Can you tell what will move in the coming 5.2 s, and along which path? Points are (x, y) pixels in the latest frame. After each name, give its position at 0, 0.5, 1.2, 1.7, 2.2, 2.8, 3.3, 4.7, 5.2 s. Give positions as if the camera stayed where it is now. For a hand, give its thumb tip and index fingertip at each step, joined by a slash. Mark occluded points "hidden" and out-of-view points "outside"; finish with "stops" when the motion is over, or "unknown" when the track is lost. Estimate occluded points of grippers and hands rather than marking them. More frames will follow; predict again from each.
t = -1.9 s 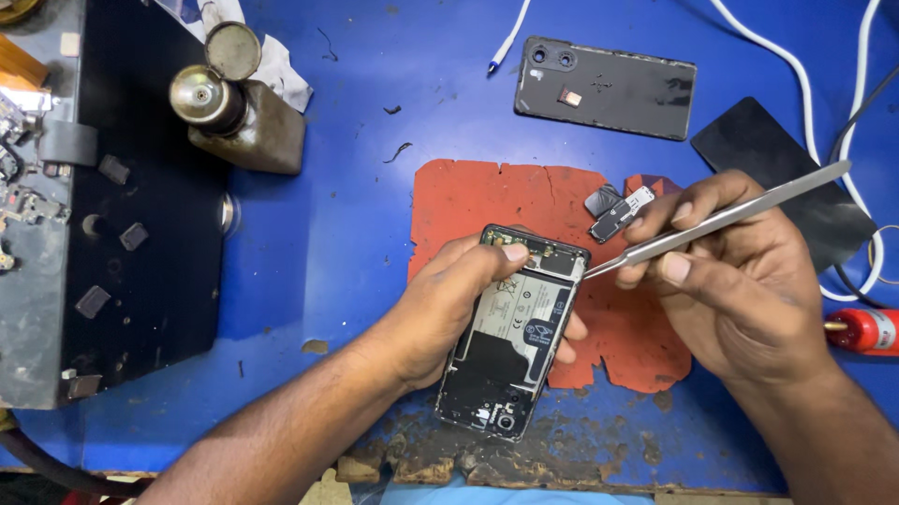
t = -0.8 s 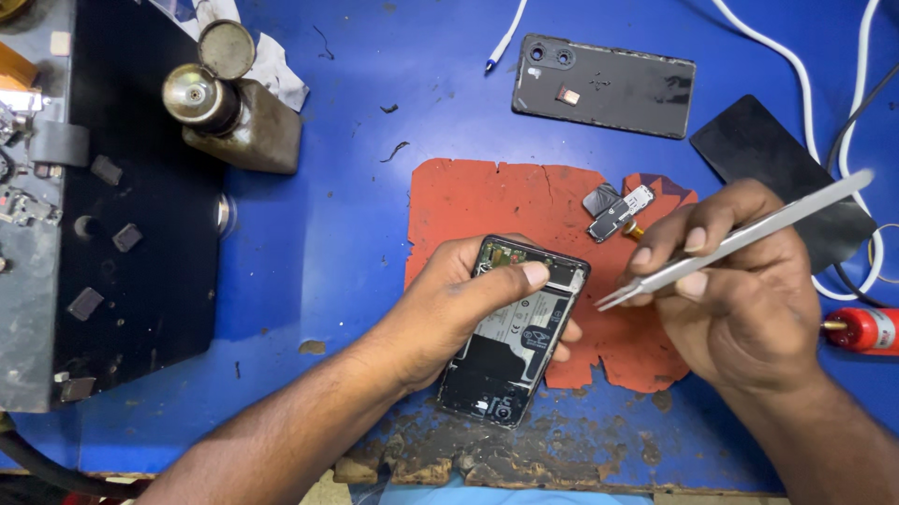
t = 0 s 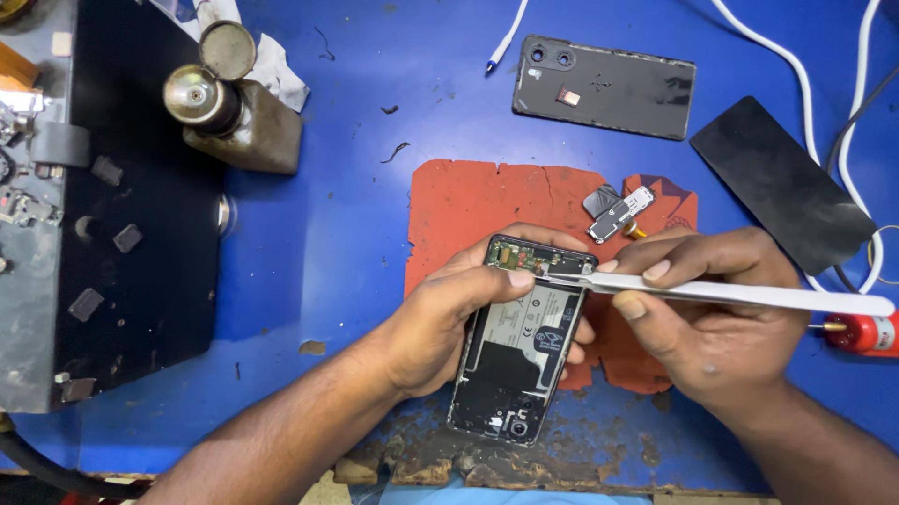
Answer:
opened smartphone with exposed battery: (521, 339) (521, 341) (531, 351) (515, 354) (503, 392) (468, 203) (482, 196) (493, 204) (493, 204)
metal tweezers: (716, 292) (699, 311) (701, 293) (743, 255) (599, 271) (613, 254) (717, 225) (706, 294) (707, 298)
small phone circuit board: (517, 257) (520, 264) (530, 278) (536, 279) (552, 309) (556, 277) (527, 290) (531, 299) (532, 299)
left hand: (517, 274)/(574, 251) (512, 300)/(574, 254) (537, 313)/(576, 241) (531, 314)/(577, 251) (546, 327)/(574, 272) (501, 247)/(517, 178) (501, 242)/(528, 209) (513, 252)/(528, 226) (514, 250)/(528, 226)
right hand: (633, 294)/(675, 276) (609, 302)/(652, 281) (622, 296)/(666, 270) (705, 259)/(708, 257) (573, 301)/(552, 293) (579, 280)/(574, 266) (715, 222)/(680, 234) (624, 299)/(642, 280) (618, 301)/(640, 282)

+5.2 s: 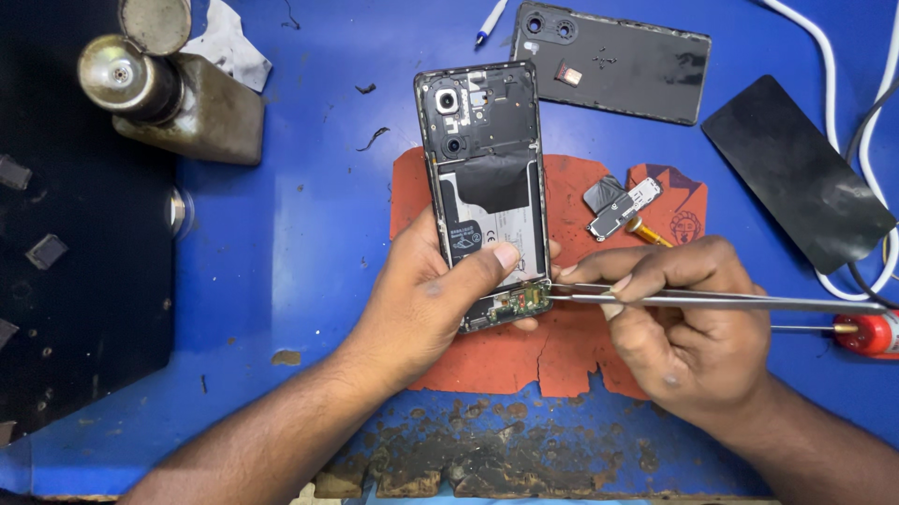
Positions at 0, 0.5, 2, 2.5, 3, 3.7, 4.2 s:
opened smartphone with exposed battery: (483, 196) (490, 197) (488, 196) (497, 203) (501, 206) (494, 201) (473, 180)
metal tweezers: (714, 300) (702, 263) (694, 329) (683, 249) (668, 245) (660, 243) (655, 324)
small phone circuit board: (525, 300) (525, 303) (523, 300) (524, 313) (524, 317) (526, 310) (528, 280)
left hand: (506, 248)/(522, 220) (512, 252)/(524, 217) (506, 249)/(516, 221) (509, 258)/(523, 223) (516, 262)/(528, 220) (507, 251)/(519, 209) (498, 232)/(509, 193)
right hand: (618, 301)/(642, 282) (618, 287)/(632, 269) (605, 307)/(625, 293) (619, 282)/(627, 263) (618, 280)/(621, 263) (619, 271)/(612, 250) (577, 301)/(570, 271)

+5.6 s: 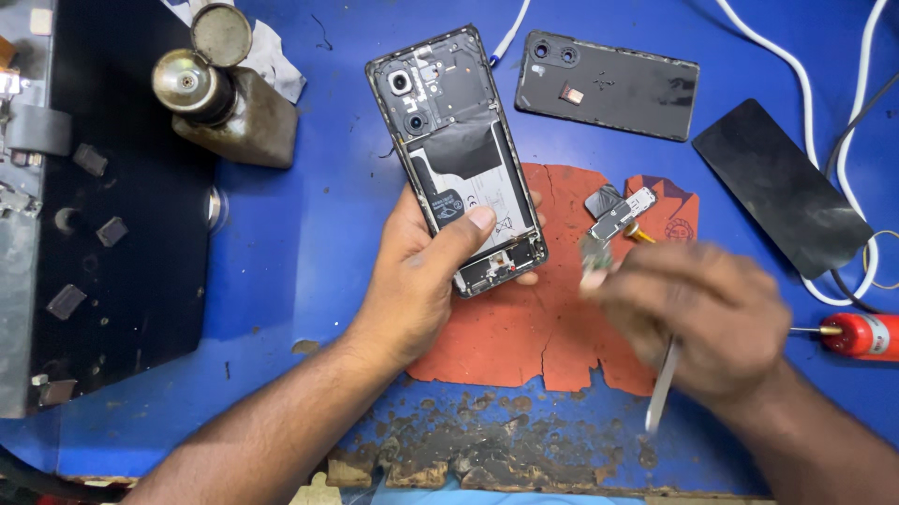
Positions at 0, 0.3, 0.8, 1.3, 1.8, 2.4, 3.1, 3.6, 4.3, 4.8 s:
opened smartphone with exposed battery: (457, 164) (446, 157) (423, 141) (475, 174) (478, 173) (472, 171) (464, 165) (465, 180) (543, 302) (548, 272)
metal tweezers: (666, 372) (664, 275) (628, 271) (666, 260) (668, 230) (678, 263) (617, 375) (706, 176) (713, 208) (713, 208)
small phone circuit board: (596, 257) (613, 193) (564, 193) stops
left hand: (482, 214)/(488, 168) (471, 207)/(478, 159) (468, 197)/(485, 159) (511, 241)/(533, 196) (506, 235)/(534, 189) (497, 229)/(510, 172) (488, 224)/(510, 172) (477, 224)/(492, 172) (489, 235)/(510, 290) (447, 219)/(522, 138)
right hand: (608, 287)/(599, 273) (616, 224)/(623, 211) (598, 224)/(596, 205) (572, 279)/(587, 247) (586, 268)/(580, 256) (587, 276)/(577, 256) (576, 296)/(562, 272) (691, 185)/(729, 175) (600, 284)/(608, 266) (582, 271)/(569, 263)

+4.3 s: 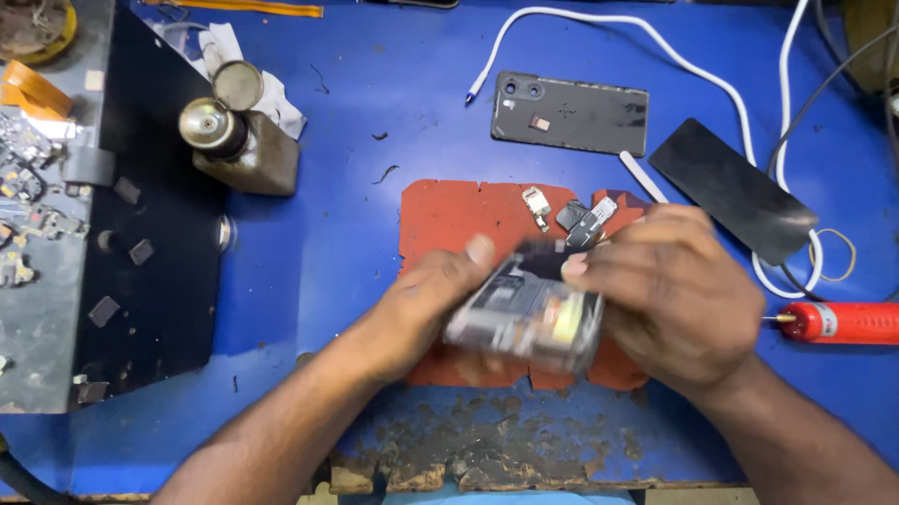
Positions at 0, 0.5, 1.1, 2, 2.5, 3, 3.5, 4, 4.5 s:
opened smartphone with exposed battery: (528, 306) (530, 278) (528, 297) (579, 203) (564, 225) (572, 229) (451, 239) (436, 225) (498, 220)
left hand: (476, 248)/(499, 299) (435, 227)/(498, 160) (504, 315)/(517, 164) (517, 274)/(497, 218) (488, 256)/(478, 213) (479, 231)/(461, 176) (478, 256)/(456, 189) (467, 243)/(436, 188) (406, 189)/(378, 129)
right hand: (577, 286)/(582, 267) (564, 279)/(552, 273) (562, 276)/(534, 279) (594, 245)/(595, 209) (644, 239)/(607, 173) (620, 256)/(651, 246) (519, 329)/(525, 269) (680, 185)/(677, 166) (557, 269)/(563, 243)

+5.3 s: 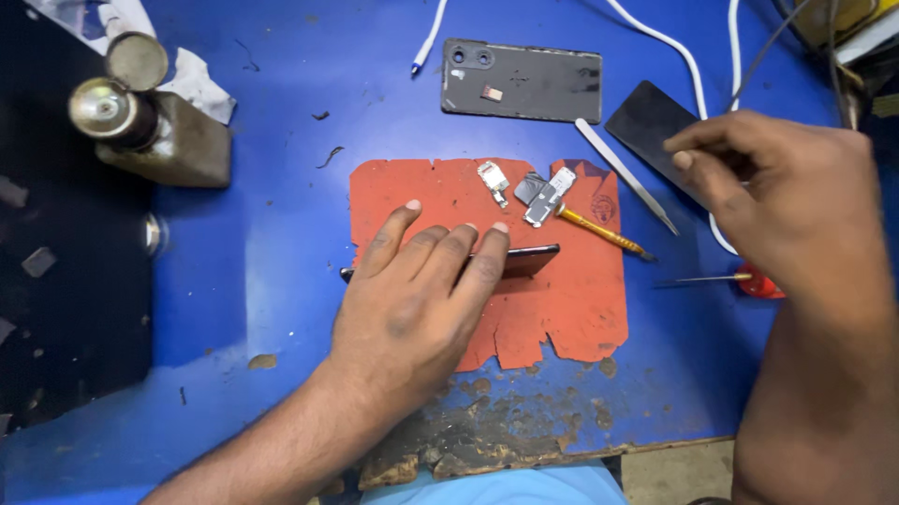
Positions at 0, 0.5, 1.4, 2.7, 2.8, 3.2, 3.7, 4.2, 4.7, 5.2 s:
opened smartphone with exposed battery: (452, 264) (448, 271) (481, 254) (436, 248) (441, 245) (449, 241) (441, 244) (444, 243) (441, 245) (446, 254)
left hand: (467, 285)/(486, 234) (491, 291)/(494, 250) (530, 283)/(554, 236) (557, 313)/(578, 241) (559, 305)/(578, 225) (551, 273)/(558, 265) (560, 264)/(572, 260) (554, 269)/(561, 270) (547, 269)/(572, 247) (550, 323)/(573, 250)
right hand: (688, 156)/(688, 130) (660, 208)/(642, 163) (668, 166)/(661, 165) unknown

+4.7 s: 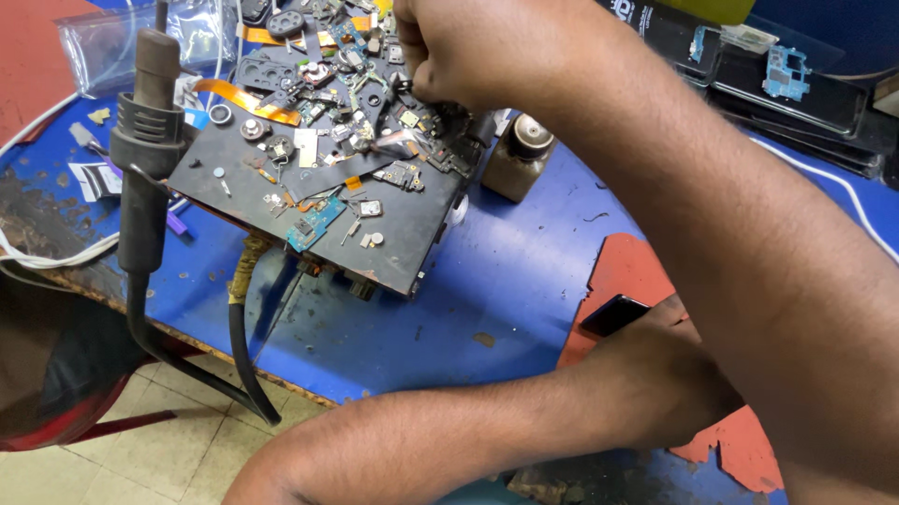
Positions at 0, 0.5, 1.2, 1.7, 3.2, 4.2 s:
opened smartphone with exposed battery: (615, 316) (627, 324) (645, 339) stops
small thin blade: hidden hidden hidden (731, 373) (713, 360) (719, 364)
left hand: (715, 380)/(748, 372) (701, 427)/(757, 373) (674, 388)/(712, 350) (673, 395)/(712, 353) (673, 401)/(713, 340) (680, 400)/(719, 346)
right hand: (432, 73)/(422, 56) (550, 45)/(578, 41) (761, 385)/(765, 365) (754, 392)/(766, 371) (731, 384)/(733, 357) (745, 387)/(740, 361)

